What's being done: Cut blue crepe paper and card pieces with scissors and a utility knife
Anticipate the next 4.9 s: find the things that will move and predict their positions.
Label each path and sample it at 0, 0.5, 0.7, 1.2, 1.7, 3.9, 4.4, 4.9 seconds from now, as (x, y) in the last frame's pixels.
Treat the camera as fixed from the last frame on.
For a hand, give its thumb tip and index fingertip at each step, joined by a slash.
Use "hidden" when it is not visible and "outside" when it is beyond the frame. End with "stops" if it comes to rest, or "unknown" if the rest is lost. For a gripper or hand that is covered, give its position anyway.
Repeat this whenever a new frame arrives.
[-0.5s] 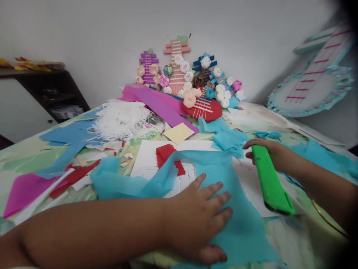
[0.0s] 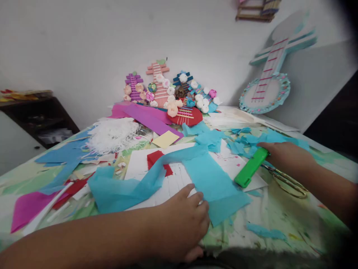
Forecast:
green utility knife: (252, 167) (260, 171) stops
gold-handled scissors: (281, 178) (281, 178) (281, 180) (312, 186) (303, 189) (274, 189) (257, 160) (206, 206)
blue crepe paper sheet with long strip: (201, 170) (201, 170) (200, 169) (198, 165) (201, 147) (199, 193) stops
left hand: (204, 255)/(205, 220) (219, 254)/(209, 232) (227, 249)/(215, 232) (215, 215)/(211, 215) (200, 125)/(199, 126) unknown
right hand: (261, 156)/(256, 148) (280, 172)/(284, 170) (279, 181)/(286, 183) (313, 192)/(322, 192) (297, 205)/(289, 174) (314, 210)/(241, 199) (249, 169)/(254, 173) (196, 242)/(209, 202)

